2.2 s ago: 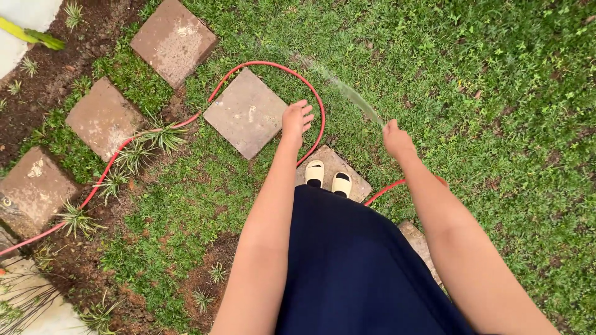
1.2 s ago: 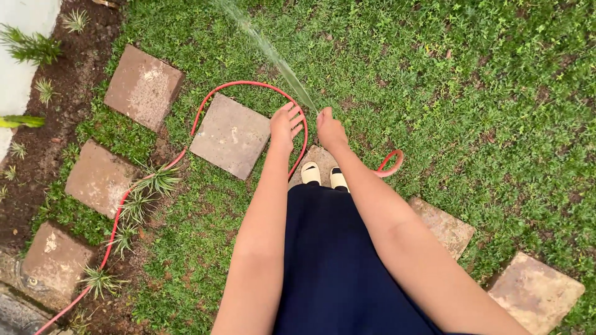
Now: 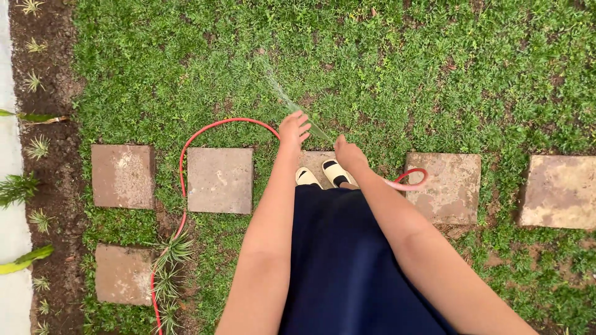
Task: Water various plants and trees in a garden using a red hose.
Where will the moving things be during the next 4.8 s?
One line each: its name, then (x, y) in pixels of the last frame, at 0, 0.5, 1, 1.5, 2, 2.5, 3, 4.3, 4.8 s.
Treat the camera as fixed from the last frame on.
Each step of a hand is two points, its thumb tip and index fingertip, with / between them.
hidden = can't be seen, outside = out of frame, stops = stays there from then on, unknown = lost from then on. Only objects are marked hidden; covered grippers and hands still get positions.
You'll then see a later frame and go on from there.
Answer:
red garden hose: (231, 119) (223, 124) (239, 121) (252, 113) (269, 99) (263, 104) (268, 113) stops
left hand: (295, 118)/(300, 110) (288, 117)/(294, 109) (306, 111)/(314, 106) (334, 103)/(341, 100) (346, 96)/(354, 95) (348, 101)/(355, 99) (357, 107)/(365, 107) (353, 112)/(360, 111) (338, 112)/(345, 109)
right hand: (338, 143)/(343, 143) (367, 130)/(373, 131) (355, 144)/(361, 144) (418, 147)/(426, 146) (391, 151)/(394, 153) (444, 156)/(451, 158) (406, 166)/(412, 169) (429, 172)/(435, 176) (365, 138)/(368, 138)

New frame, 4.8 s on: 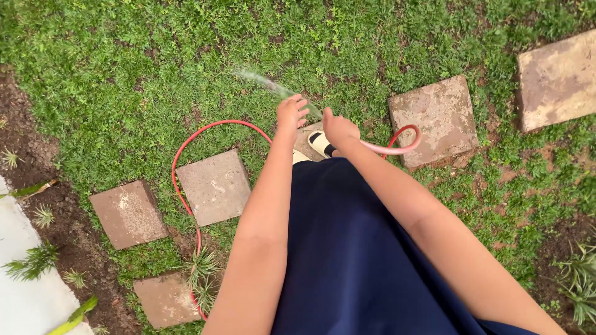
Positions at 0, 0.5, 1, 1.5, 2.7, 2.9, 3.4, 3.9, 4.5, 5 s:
red garden hose: (222, 122) (204, 144) (182, 167) (154, 196) (141, 205) (139, 202) (136, 191) (132, 191) (159, 192) (138, 217)
left hand: (293, 100)/(301, 94) (274, 111)/(279, 104) (241, 128)/(244, 119) (211, 159)/(213, 147) (191, 192)/(193, 181) (189, 186)/(191, 173) (191, 175)/(192, 164) (196, 203)/(197, 191) (199, 243)/(198, 233) (197, 267)/(195, 257)
right hand: (327, 117)/(332, 116) (365, 55)/(372, 54) (285, 93)/(289, 91) (244, 97)/(250, 94) (204, 63)/(211, 61) (199, 75)/(207, 73) (215, 136)/(222, 130) (205, 152)/(211, 145) (225, 183)/(229, 175) (166, 229)/(171, 221)

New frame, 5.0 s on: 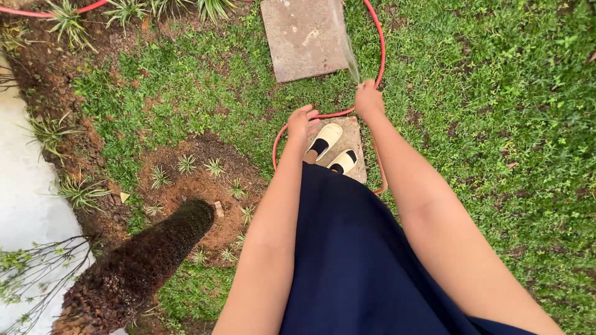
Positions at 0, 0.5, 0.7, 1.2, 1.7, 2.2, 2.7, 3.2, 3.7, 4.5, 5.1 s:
red garden hose: (383, 51) (379, 46) (376, 46) (370, 42) (376, 54) (376, 57) (379, 58) (374, 60) (379, 59) (408, 45) (332, 313)
left hand: (303, 111)/(311, 105) (298, 103)/(306, 97) (301, 95)/(309, 91) (297, 95)/(305, 90) (300, 91)/(308, 86) (295, 92)/(303, 87) (296, 92)/(304, 86) (298, 91)/(306, 85) (301, 86)/(309, 81) (415, 133)/(421, 133) (423, 234)/(422, 239)
right hand: (359, 85)/(364, 88) (358, 83)/(363, 84) (341, 88)/(347, 89) (377, 89)/(383, 91) (362, 124)/(367, 120) (369, 122)/(376, 116) (341, 125)/(345, 114) (374, 124)/(382, 119) (374, 128)/(380, 120) (408, 232)/(418, 230) (326, 288)/(326, 291)

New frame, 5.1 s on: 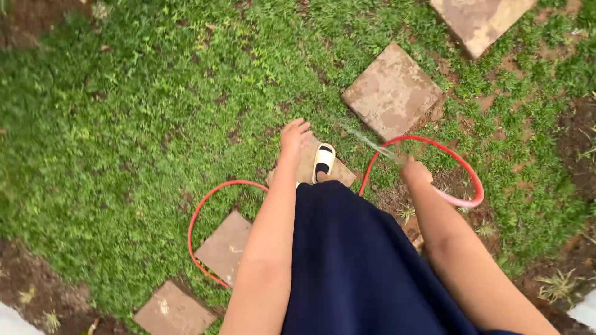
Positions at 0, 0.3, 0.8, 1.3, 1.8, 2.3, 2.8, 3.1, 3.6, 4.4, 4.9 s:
red garden hose: (428, 140) (417, 170) (441, 220) (408, 212) (405, 228) (411, 226) (412, 225) (412, 220) (416, 223) (416, 220) (421, 223)
left hand: (295, 122)/(301, 115) (324, 113)/(330, 109) (376, 120)/(382, 120) (405, 121)/(412, 121) (437, 121)/(443, 121) (420, 118)/(425, 114) (425, 118)/(430, 115) (431, 115)/(436, 111) (455, 103)/(464, 101) (449, 101)/(457, 98) (453, 104)/(462, 102)
right hand: (406, 162)/(411, 156) (441, 201)/(449, 203) (423, 185)/(430, 188) (494, 173)/(494, 176) (495, 143)/(494, 144) (573, 163)/(569, 166) (571, 150)/(563, 152) (577, 149)/(573, 153) outside outside outside

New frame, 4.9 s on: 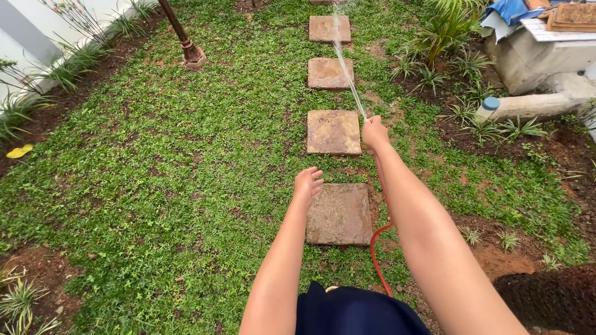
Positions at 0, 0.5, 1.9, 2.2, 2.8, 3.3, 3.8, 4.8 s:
red garden hose: (372, 244) (376, 249) (350, 251) (341, 251) (332, 249) (334, 250) (334, 251) (363, 245)
left hand: (308, 171)/(315, 167) (304, 174)/(311, 170) (305, 192)/(312, 188) (298, 202)/(306, 198) (296, 201)/(305, 199) (297, 203)/(307, 201) (294, 204)/(304, 201) (292, 211)/(300, 209)
right hand: (368, 120)/(371, 124) (388, 114)/(391, 116) (358, 152)/(362, 156) (368, 170)/(375, 171) (339, 188)/(345, 189) (349, 191)/(354, 194) (340, 194)/(345, 196) (314, 223)/(322, 222)

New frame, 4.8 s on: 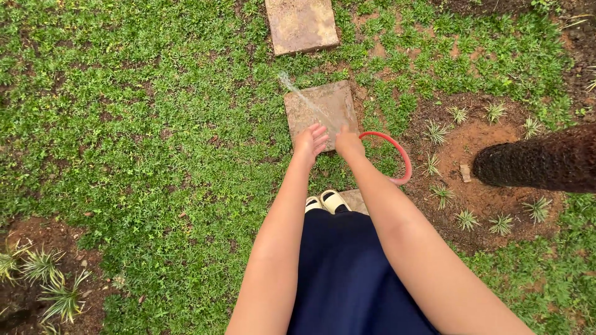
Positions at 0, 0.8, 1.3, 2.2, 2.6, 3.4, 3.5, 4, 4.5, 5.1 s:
red garden hose: (396, 144) (398, 152) (378, 151) (385, 163) (384, 160) (406, 161) (405, 155) (421, 165) (416, 202) (397, 321)
left hand: (312, 128)/(319, 122) (311, 131)/(317, 127) (319, 133)/(327, 128) (323, 149)/(330, 146) (345, 162)/(353, 160) (346, 176)/(352, 174) (342, 174)/(348, 172) (346, 174)/(353, 174) (400, 197)/(402, 198) (443, 314)/(443, 319)
right hand: (338, 133)/(345, 130) (352, 139)/(359, 136) (394, 147)/(402, 147) (398, 167)/(402, 168) (411, 194)/(419, 192) (363, 223)/(363, 224) (360, 223)/(362, 215) (398, 223)/(403, 223) (408, 297)/(407, 297) outside

